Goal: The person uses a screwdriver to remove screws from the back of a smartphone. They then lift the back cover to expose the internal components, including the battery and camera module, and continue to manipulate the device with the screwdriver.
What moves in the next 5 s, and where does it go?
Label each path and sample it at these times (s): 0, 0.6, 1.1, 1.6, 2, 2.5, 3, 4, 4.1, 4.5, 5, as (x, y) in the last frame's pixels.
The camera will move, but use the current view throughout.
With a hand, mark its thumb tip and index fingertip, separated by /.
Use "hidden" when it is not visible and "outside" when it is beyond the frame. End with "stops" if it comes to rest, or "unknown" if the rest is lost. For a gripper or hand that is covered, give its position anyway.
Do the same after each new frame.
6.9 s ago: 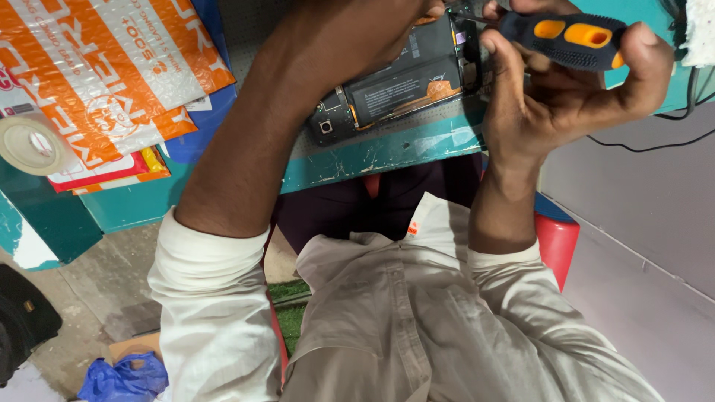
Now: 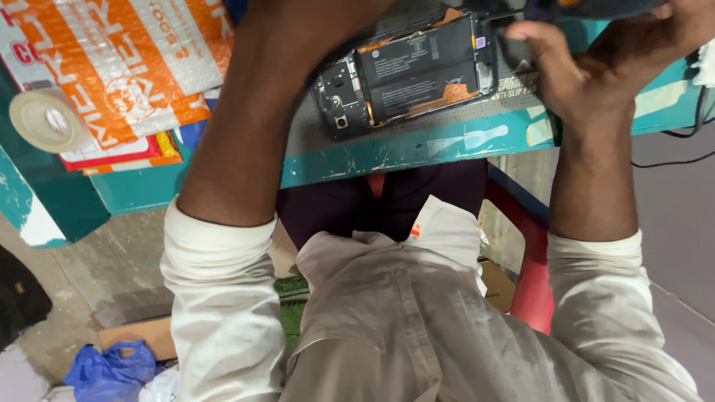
right hand: (525, 42)/outside outside outside outside outside (591, 7)/outside (591, 8)/outside (588, 7)/outside (591, 4)/outside (597, 4)/outside outside

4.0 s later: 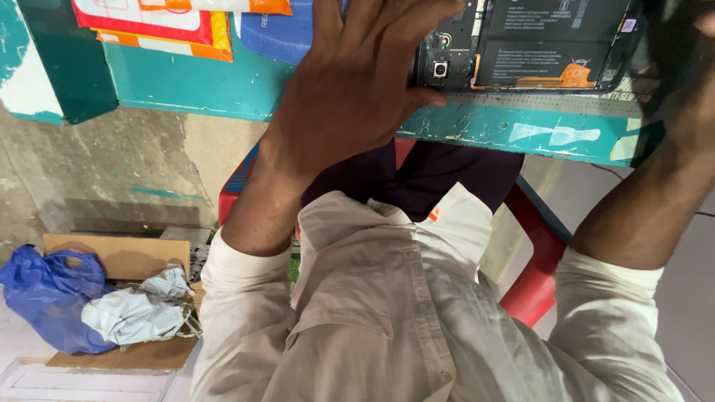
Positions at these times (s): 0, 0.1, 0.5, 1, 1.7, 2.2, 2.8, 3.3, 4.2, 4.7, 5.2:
opened smartphone with exposed battery: (525, 42) (526, 43) (522, 43) (521, 39) (512, 50) (504, 73) (503, 48) (520, 19) (520, 16) (523, 11) (521, 10)
left hand: (431, 113)/(435, 11) (425, 117)/(434, 9) (421, 114)/(431, 7) (423, 114)/(434, 3) (431, 116)/(435, 5) (435, 134)/(437, 34) (427, 119)/(419, 10) (431, 99)/outside (427, 100)/outside (426, 95)/outside (422, 89)/outside
right hand: (680, 42)/(679, 29) (684, 40)/(682, 28) (689, 42)/(689, 30) (699, 38)/(703, 29) (688, 33)/outside (652, 44)/outside (689, 21)/outside outside outside outside outside

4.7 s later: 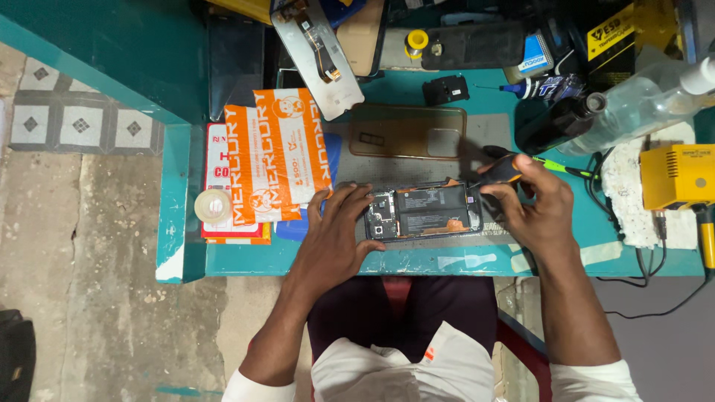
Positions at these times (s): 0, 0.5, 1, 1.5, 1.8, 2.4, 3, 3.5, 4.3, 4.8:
black and orange screwdriver: (500, 171) (497, 170) (501, 166) (503, 165) (503, 157) (496, 160) (503, 174) (498, 236) (489, 181) (488, 171)
opened smartphone with exposed battery: (422, 212) (422, 212) (421, 211) (426, 207) (439, 197) (439, 194) (439, 209) (432, 216) stops
left hand: (385, 250)/(366, 200) (383, 249)/(366, 200) (384, 248)/(365, 199) (386, 247)/(369, 195) (397, 241)/(375, 193) (399, 239)/(377, 192) (402, 250)/(392, 201) (410, 215)/(413, 207) (382, 149)/(386, 141) (385, 151)/(380, 140)
right hand: (487, 183)/(520, 155) (477, 188)/(519, 153) (486, 182)/(524, 150) (486, 184)/(521, 150) (490, 168)/(524, 141) (490, 166)/(518, 144) (492, 187)/(518, 164) (496, 251)/(511, 217) (492, 207)/(498, 169) (490, 190)/(501, 163)

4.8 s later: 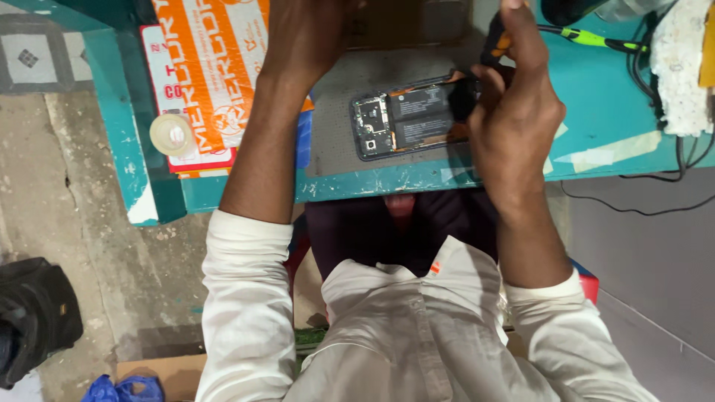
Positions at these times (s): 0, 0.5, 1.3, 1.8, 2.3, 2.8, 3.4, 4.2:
black and orange screwdriver: (496, 40) (595, 45) (557, 135) (563, 132) (569, 131) (575, 140) (564, 140) (548, 103)
opened smartphone with exposed battery: (413, 117) (413, 117) (423, 113) (424, 110) (428, 108) (431, 106) (421, 104) (414, 110)
left hand: (357, 21)/(348, 3) (369, 8)/(359, 9) (450, 103)/(450, 88) (452, 109)/(456, 92) (450, 111)/(457, 93) (453, 116)/(456, 96) (453, 122)/(461, 96) (436, 126)/(473, 84)
right hand: (499, 68)/(515, 27) (548, 54)/(661, 46) (651, 150)/(555, 177) (653, 150)/(551, 148) (666, 146)/(569, 123) (673, 165)/(560, 145) (655, 163)/(540, 152) (508, 108)/(602, 96)

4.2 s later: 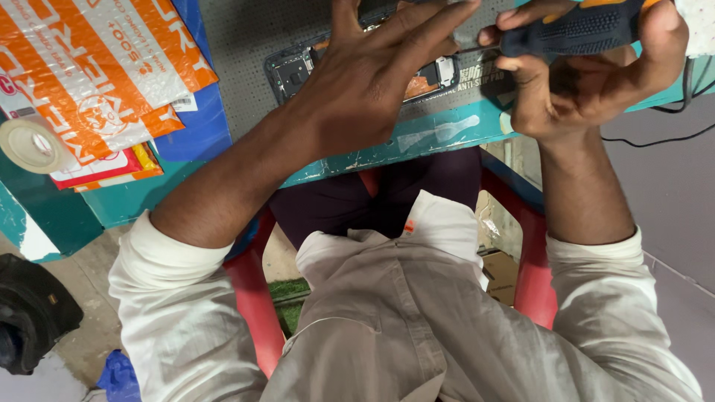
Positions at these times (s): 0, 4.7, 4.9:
black and orange screwdriver: (570, 29) outside outside
opened smartphone with exposed battery: (369, 65) hidden (406, 48)
right hand: (507, 32)/(668, 24) (544, 17)/outside (549, 16)/outside

